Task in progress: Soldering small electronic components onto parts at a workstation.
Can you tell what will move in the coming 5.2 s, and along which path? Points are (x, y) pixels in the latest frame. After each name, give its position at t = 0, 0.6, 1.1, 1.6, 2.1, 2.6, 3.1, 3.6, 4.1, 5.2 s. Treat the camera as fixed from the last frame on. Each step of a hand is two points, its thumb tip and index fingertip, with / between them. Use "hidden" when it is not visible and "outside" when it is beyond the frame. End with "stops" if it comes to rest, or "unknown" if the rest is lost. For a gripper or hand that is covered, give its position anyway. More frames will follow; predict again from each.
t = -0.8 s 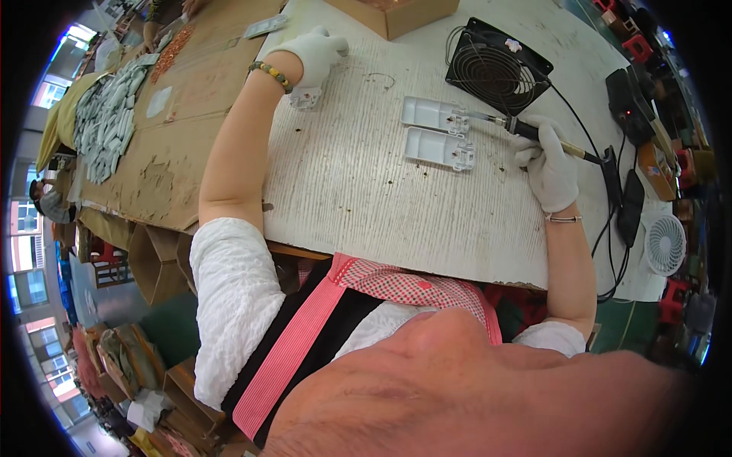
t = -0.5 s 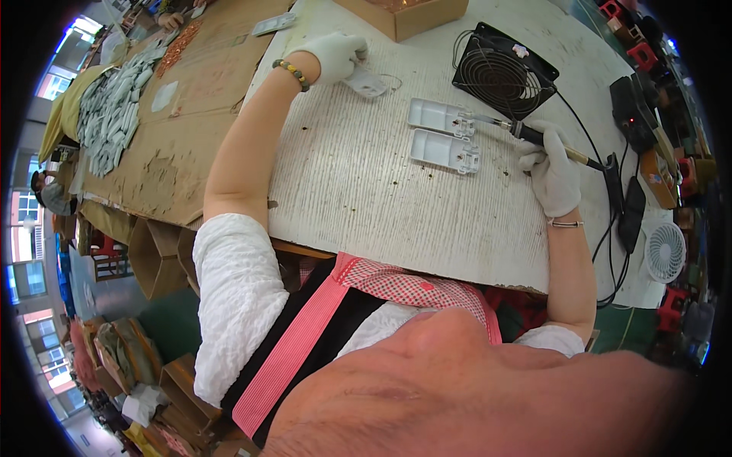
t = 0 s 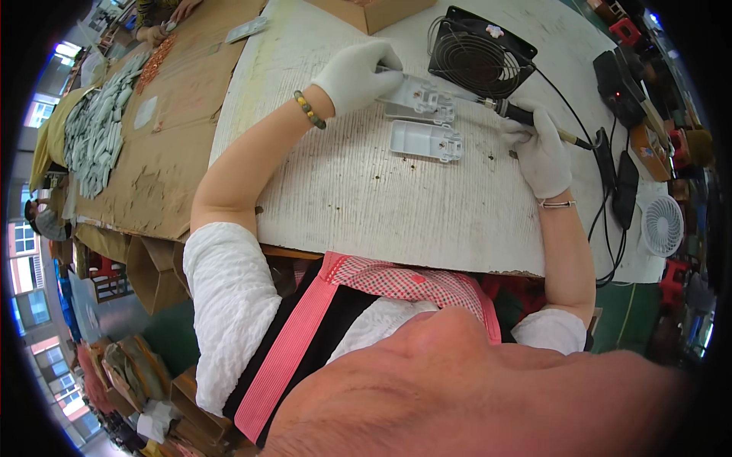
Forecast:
soldering iron: (518, 114) (506, 118) (511, 118) (532, 92) (533, 67) (529, 65) (520, 74) (526, 91) (546, 105) (555, 117)
grey plastic housing with metal contacts: (419, 96) (424, 105) (423, 111) hidden hidden hidden (415, 72) (421, 82) (433, 91) (460, 107)
left hand: (395, 74)/(392, 71) (406, 87)/(400, 80) (405, 93)/(399, 87) (412, 80)/(403, 76) (405, 53)/(399, 51) (407, 53)/(399, 50) (408, 55)/(401, 57) (406, 71)/(400, 65) (415, 78)/(408, 74) (440, 90)/(439, 84)
right hand: (533, 114)/(514, 107) (525, 115)/(503, 109) (526, 119)/(508, 110) (556, 100)/(528, 93) (545, 72)/(525, 63) (548, 76)/(521, 64) (550, 82)/(522, 72) (538, 99)/(521, 87) (568, 102)/(543, 95) (564, 109)/(549, 111)

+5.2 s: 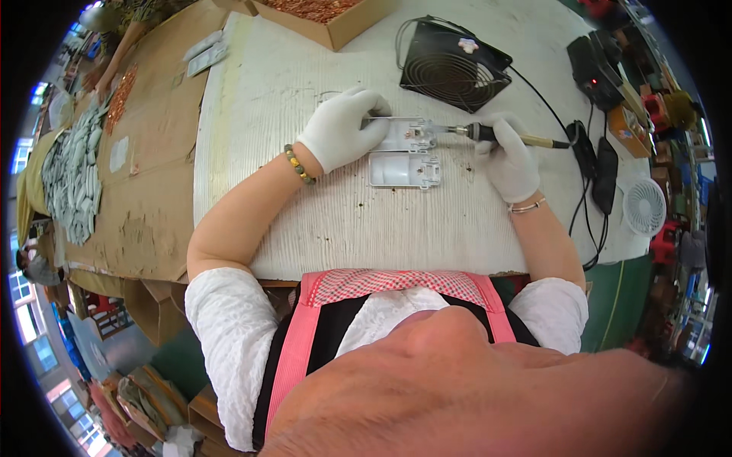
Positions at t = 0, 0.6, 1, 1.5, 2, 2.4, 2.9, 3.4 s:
soldering iron: (486, 133) (484, 138) (482, 142) (479, 143) (503, 133) stops
grey plastic housing with metal contacts: (400, 134) (405, 133) (411, 137) (411, 137) (413, 138) (403, 144) (430, 185) hidden
grey plastic housing shell: (404, 170) (404, 170) (404, 170) (404, 170) (404, 170) (404, 170) (410, 212) (409, 219)
left hand: (382, 122)/(381, 113) (381, 120)/(383, 116) (385, 123)/(388, 119) (387, 124)/(388, 119) (388, 125)/(393, 110) (386, 151)/(395, 132) (406, 213)/(415, 192) (410, 209)/(450, 190)
right hand: (495, 125)/(482, 126) (494, 131)/(487, 129) (492, 136)/(484, 133) (490, 138)/(483, 136) (514, 126)/(502, 124) (516, 123)/(501, 119) (518, 123)/(507, 121) (517, 124)/(508, 122)

